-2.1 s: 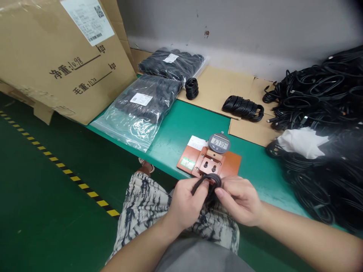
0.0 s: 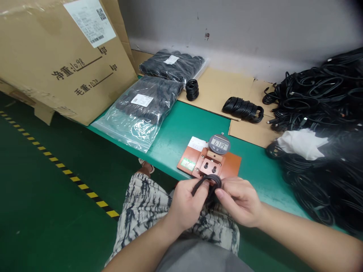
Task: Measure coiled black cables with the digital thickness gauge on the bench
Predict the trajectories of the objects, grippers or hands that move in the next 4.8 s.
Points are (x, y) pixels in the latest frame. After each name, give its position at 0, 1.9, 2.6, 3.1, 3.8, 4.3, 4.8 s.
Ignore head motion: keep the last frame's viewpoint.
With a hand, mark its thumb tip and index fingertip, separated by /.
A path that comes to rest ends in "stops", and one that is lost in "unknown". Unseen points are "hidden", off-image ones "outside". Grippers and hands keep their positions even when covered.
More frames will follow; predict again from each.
coiled black cable: (210, 186) (202, 190) (200, 198) (203, 222) (202, 220) (191, 216) (201, 233)
right hand: (218, 191)/(235, 205) (214, 200)/(218, 199) (216, 197)/(225, 203) (222, 210)/(224, 205) (217, 227)/(208, 225) (226, 209)/(224, 217) (213, 244)/(202, 239)

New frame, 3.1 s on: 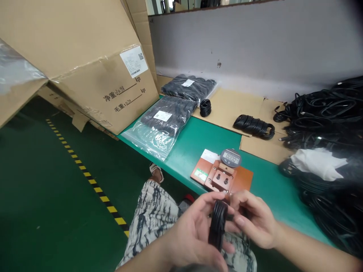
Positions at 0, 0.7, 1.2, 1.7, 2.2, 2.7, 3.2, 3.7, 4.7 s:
coiled black cable: (218, 224) (216, 224) (206, 220) (215, 238) (214, 236) (198, 235) (198, 221) (210, 225) (177, 206)
left hand: (225, 271)/(223, 197) outside/(220, 197) (222, 243)/(214, 196) (225, 257)/(228, 215) (221, 251)/(223, 219) (214, 261)/(215, 212) (188, 196)/(217, 212) (225, 247)/(219, 209) (176, 211)/(185, 184)
right hand: (235, 217)/(236, 213) (230, 233)/(222, 229) (238, 217)/(237, 223) (226, 249)/(216, 243) (223, 245)/(227, 249) (222, 243)/(231, 248) (220, 240)/(225, 245) (217, 235)/(221, 238) (219, 234)/(231, 241)

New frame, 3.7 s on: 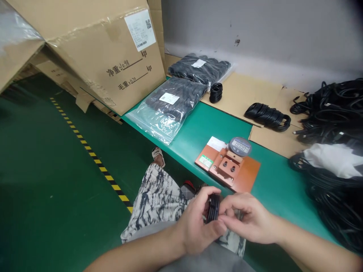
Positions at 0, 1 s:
coiled black cable: (213, 209) (182, 187)
left hand: (229, 229)/(222, 195) (181, 192)/(191, 167)
right hand: (219, 218)/(222, 221) (221, 217)/(232, 225)

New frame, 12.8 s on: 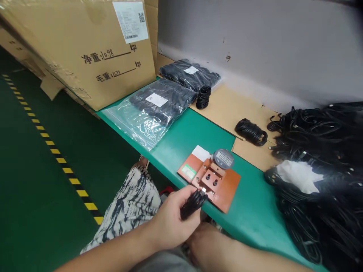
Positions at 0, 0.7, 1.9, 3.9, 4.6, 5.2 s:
coiled black cable: (192, 204) (196, 198) (195, 193) (184, 205) (164, 210) (172, 222)
left hand: (199, 207)/(198, 209) (201, 204)/(199, 205) (203, 198)/(200, 201) (200, 213)/(194, 208) (157, 191)/(183, 200) (171, 201)/(192, 218)
right hand: (187, 253)/(185, 247) (197, 245)/(192, 240) (198, 246)/(191, 239) (190, 245)/(186, 242) (179, 238)/(174, 207) (187, 224)/(181, 223)

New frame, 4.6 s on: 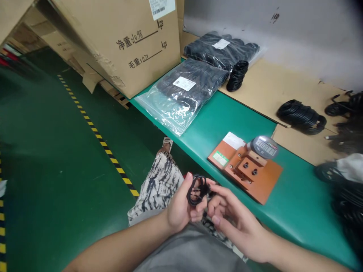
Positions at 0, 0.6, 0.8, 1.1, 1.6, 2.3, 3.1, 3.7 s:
coiled black cable: (197, 190) (207, 202) (209, 207) (210, 205) (213, 204) (208, 207) (216, 204) (219, 203)
left hand: (190, 172)/(214, 183) (205, 183)/(224, 201) (211, 193)/(228, 202) (209, 193)/(224, 194) (220, 206)/(214, 201) (210, 212)/(213, 211) (224, 206)/(222, 203) (233, 214)/(231, 201)
right hand: (214, 216)/(208, 189) (222, 206)/(217, 204) (220, 205)/(224, 212) (221, 204)/(225, 211) (223, 200)/(218, 202) (213, 213)/(218, 211) (226, 200)/(226, 207) (233, 192)/(233, 204)

